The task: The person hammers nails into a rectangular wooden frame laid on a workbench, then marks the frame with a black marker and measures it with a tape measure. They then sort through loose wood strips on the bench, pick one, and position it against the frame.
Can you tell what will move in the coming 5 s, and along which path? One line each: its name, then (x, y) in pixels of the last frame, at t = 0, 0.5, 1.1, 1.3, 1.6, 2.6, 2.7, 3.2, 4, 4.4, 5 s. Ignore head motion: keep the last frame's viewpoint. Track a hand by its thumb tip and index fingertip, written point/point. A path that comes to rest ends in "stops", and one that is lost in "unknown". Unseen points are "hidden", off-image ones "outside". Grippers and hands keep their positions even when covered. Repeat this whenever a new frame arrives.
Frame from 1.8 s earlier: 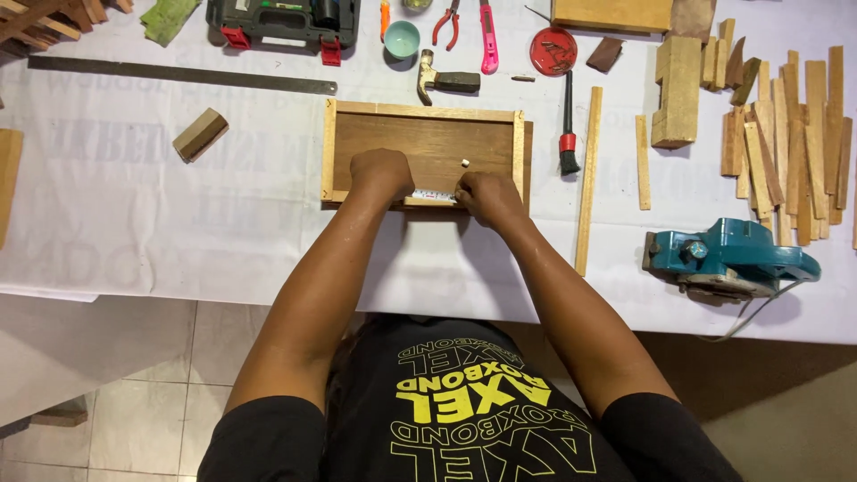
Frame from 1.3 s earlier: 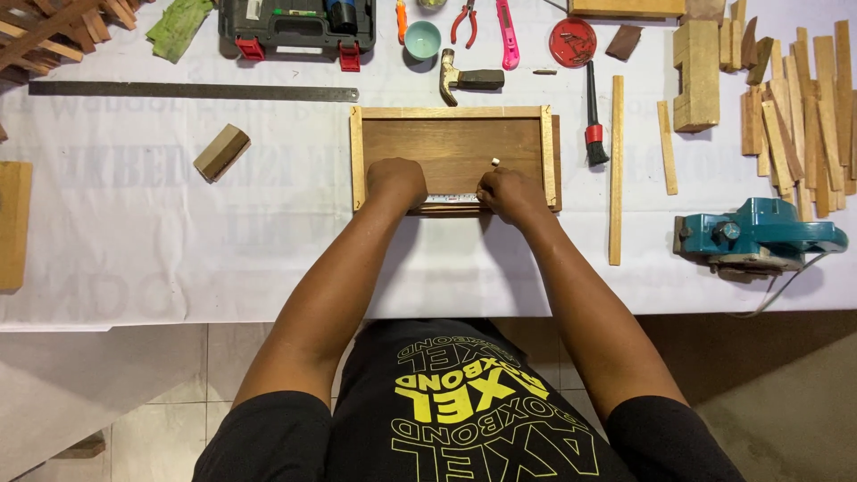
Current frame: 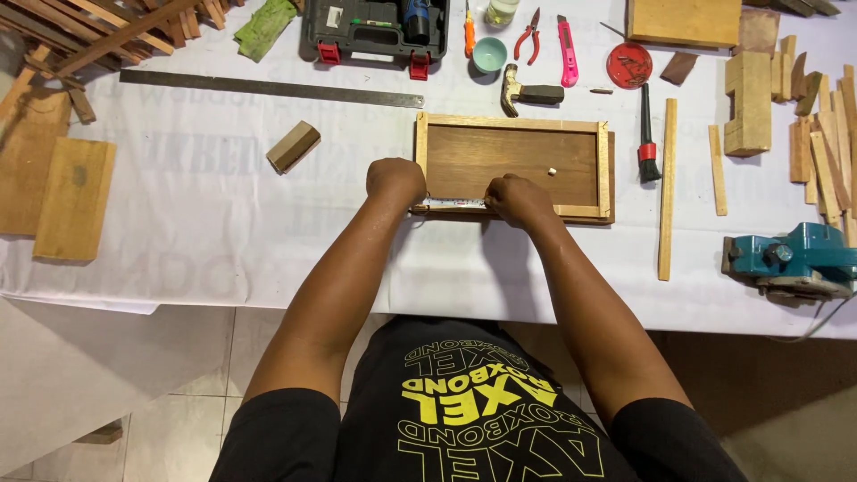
orange tape measure: (439, 204) (438, 205) (404, 199) (386, 199) (368, 179) (364, 147) (344, 148) (326, 173) (301, 208) stops
left hand: (405, 197)/(403, 194) (403, 200)/(399, 198) (439, 191)/(409, 197) (416, 192)/(390, 194) (389, 187)/(372, 170) (382, 130)/(366, 128) (366, 148)/(345, 134) (328, 190)/(324, 160) (474, 201)/(475, 166) (580, 213)/(586, 183) (693, 190)/(704, 162)
right hand: (489, 197)/(493, 196) (485, 202)/(490, 199) (441, 190)/(442, 191) (410, 183)/(404, 179) (388, 183)/(377, 171) (378, 187)/(372, 183) (359, 190)/(354, 185) (346, 172)/(339, 172) (483, 172)/(484, 163) (589, 190)/(594, 180) (708, 188)/(718, 172)

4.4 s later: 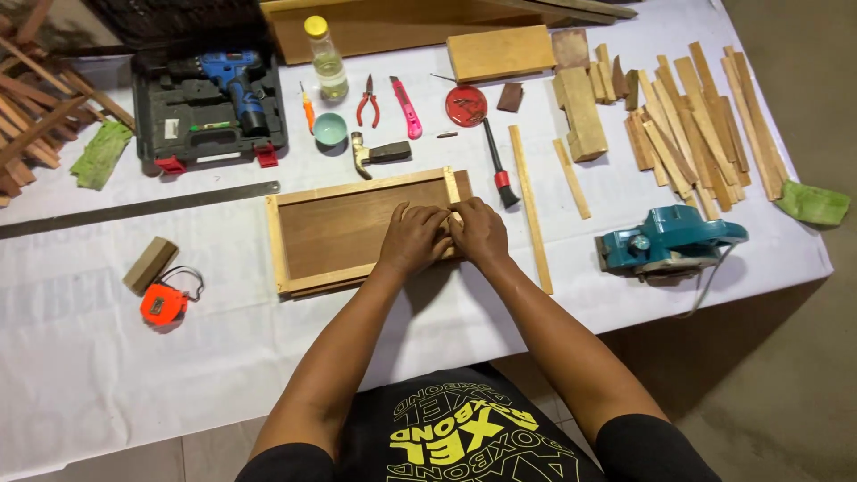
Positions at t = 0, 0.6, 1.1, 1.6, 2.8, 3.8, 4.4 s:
short tan wood strip: hidden hidden hidden hidden hidden (734, 137) (718, 152)
left hand: (449, 241)/(445, 212) (539, 196)/(537, 169) (634, 166)/(641, 139) (713, 147)/(720, 120) (713, 155)/(708, 143) (692, 152)/(679, 134) (706, 157)/(688, 149)
right hand: (450, 218)/(453, 207) (552, 190)/(555, 175) (643, 158)/(649, 141) (729, 139)/(738, 120) (712, 162)/(716, 154) (727, 167)/(723, 149) (723, 167)/(728, 157)

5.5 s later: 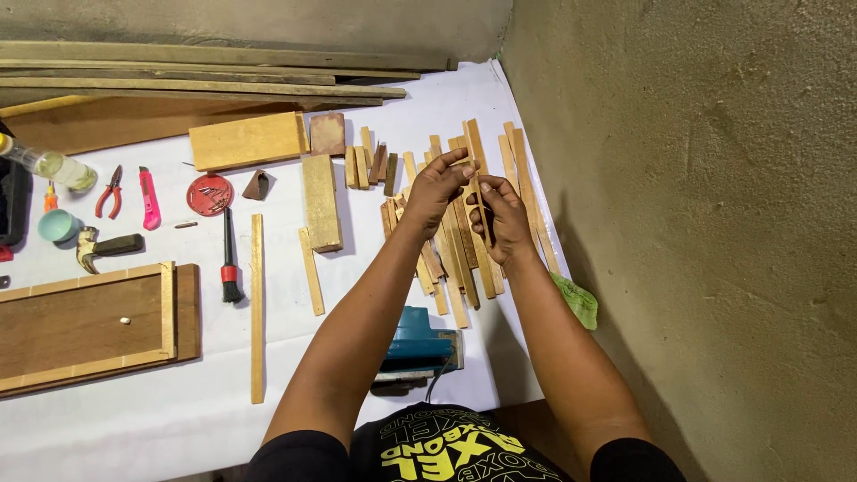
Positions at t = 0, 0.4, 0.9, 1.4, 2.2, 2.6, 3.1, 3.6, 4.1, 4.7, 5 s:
short tan wood strip: (479, 204) (475, 202) (461, 216) hidden hidden hidden hidden hidden hidden hidden hidden
thin tan wood strip: hidden hidden hidden (415, 227) (431, 207) (420, 185) (440, 187) (450, 177) (456, 184) (447, 188) (450, 188)
left hand: (469, 169)/(466, 151) (465, 170)/(461, 157) (420, 211)/(428, 206) (404, 214)/(400, 209) (442, 194)/(427, 191) (433, 182)/(424, 178) (449, 211)/(438, 197) (455, 216)/(449, 200) (457, 226)/(449, 204) (451, 227)/(443, 210) (451, 229)/(442, 207)
right hand: (484, 186)/(479, 182) (481, 188)/(472, 184) (464, 236)/(470, 222) (431, 253)/(435, 232) (444, 219)/(438, 219) (446, 227)/(438, 228) (453, 224)/(449, 228) (451, 235)/(452, 237) (450, 242)/(449, 241) stops

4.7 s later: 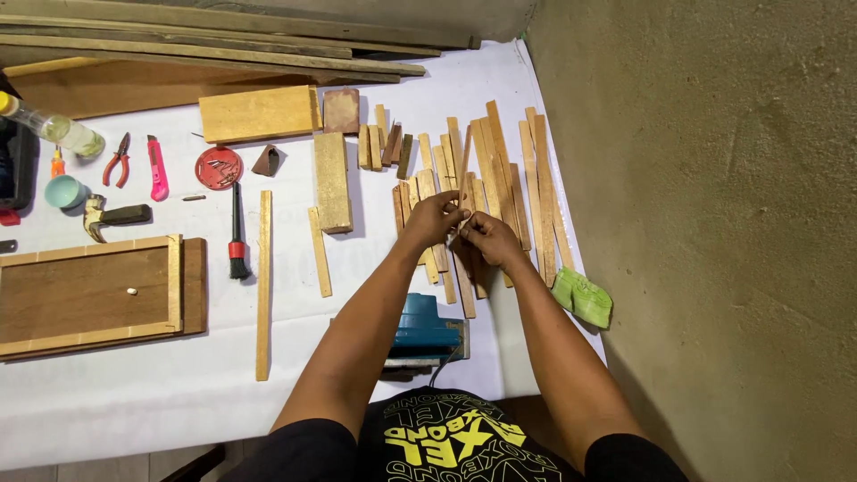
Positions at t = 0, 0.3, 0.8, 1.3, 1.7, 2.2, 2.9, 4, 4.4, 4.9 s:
thin tan wood strip: (465, 171) (468, 172) (470, 183) (453, 170) (453, 154) stops
pale wood strip: hidden hidden hidden hidden hidden hidden (487, 158) (484, 187) (486, 186) hidden
left hand: (466, 212)/(457, 194) (465, 214)/(456, 191) (460, 221)/(455, 202) (450, 227)/(446, 223) (467, 231)/(456, 245) (473, 223)/(456, 232) (484, 183)/(484, 173) (464, 203)/(465, 197) (469, 208)/(467, 210) (474, 196)/(470, 190)
right hand: (462, 231)/(464, 232) (458, 231)/(459, 230) (468, 229)/(472, 229) (464, 224)/(461, 216) (472, 221)/(473, 215) (493, 227)/(509, 208) (495, 200)/(494, 196) (487, 225)/(496, 213) (480, 229)/(493, 225) (486, 211)/(490, 209)

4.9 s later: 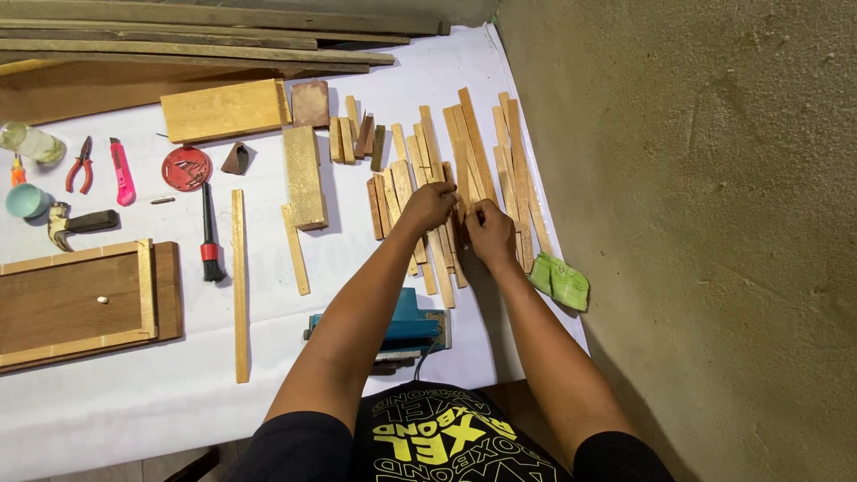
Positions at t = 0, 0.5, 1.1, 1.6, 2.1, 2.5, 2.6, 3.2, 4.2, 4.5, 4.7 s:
flat light wood strip: (462, 174) (455, 177) (426, 183) (421, 180) (425, 179) (370, 187) (361, 194) (292, 212) (53, 268) outside outside
left hand: (458, 197)/(454, 190) (457, 181)/(451, 169) (425, 183)/(420, 166) (421, 178)/(419, 162) (424, 186)/(420, 164) (369, 196)/(368, 177) (361, 200)/(362, 181) (289, 222)/(229, 180) (53, 285)/(60, 259) outside outside
right hand: (470, 211)/(474, 209) (464, 206)/(456, 203) (440, 239)/(436, 219) (434, 243)/(432, 236) (432, 242)/(438, 250) (403, 245)/(398, 251) (390, 247)/(388, 243) (350, 244)/(348, 243) (52, 287)/(62, 276) outside outside

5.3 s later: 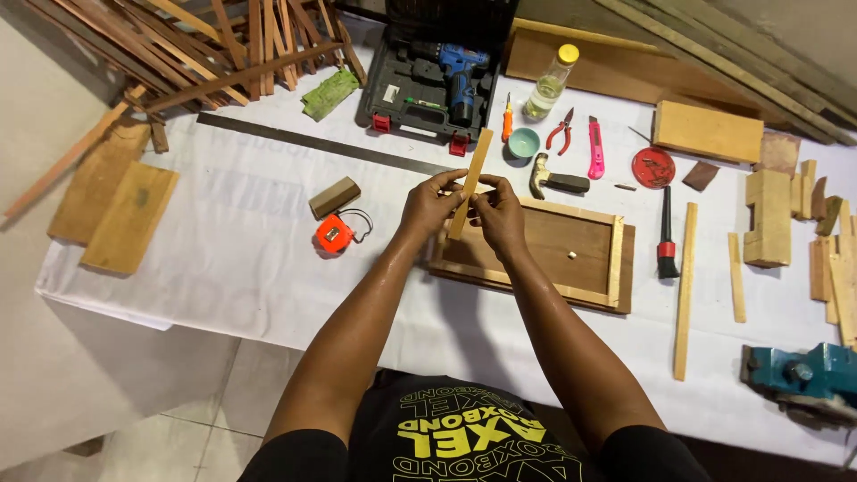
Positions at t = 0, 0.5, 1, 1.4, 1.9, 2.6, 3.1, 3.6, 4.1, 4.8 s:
flat light wood strip: (470, 183) (405, 188) (417, 195) (458, 200) (475, 205) (448, 204) (472, 215) (495, 217) (452, 201) (397, 210)
left hand: (465, 193)/(466, 171) (401, 193)/(401, 179) (414, 197)/(414, 187) (456, 201)/(453, 191) (472, 208)/(472, 187) (443, 209)/(445, 186) (470, 221)/(467, 192) (499, 229)/(483, 218) (454, 208)/(439, 183) (394, 215)/(396, 198)
right hand: (472, 194)/(477, 181) (405, 195)/(412, 180) (418, 203)/(427, 189) (459, 210)/(467, 194) (478, 213)/(486, 201) (451, 212)/(461, 200) (473, 223)/(483, 210) (508, 237)/(510, 220) (451, 227)/(462, 206) (392, 225)/(399, 220)

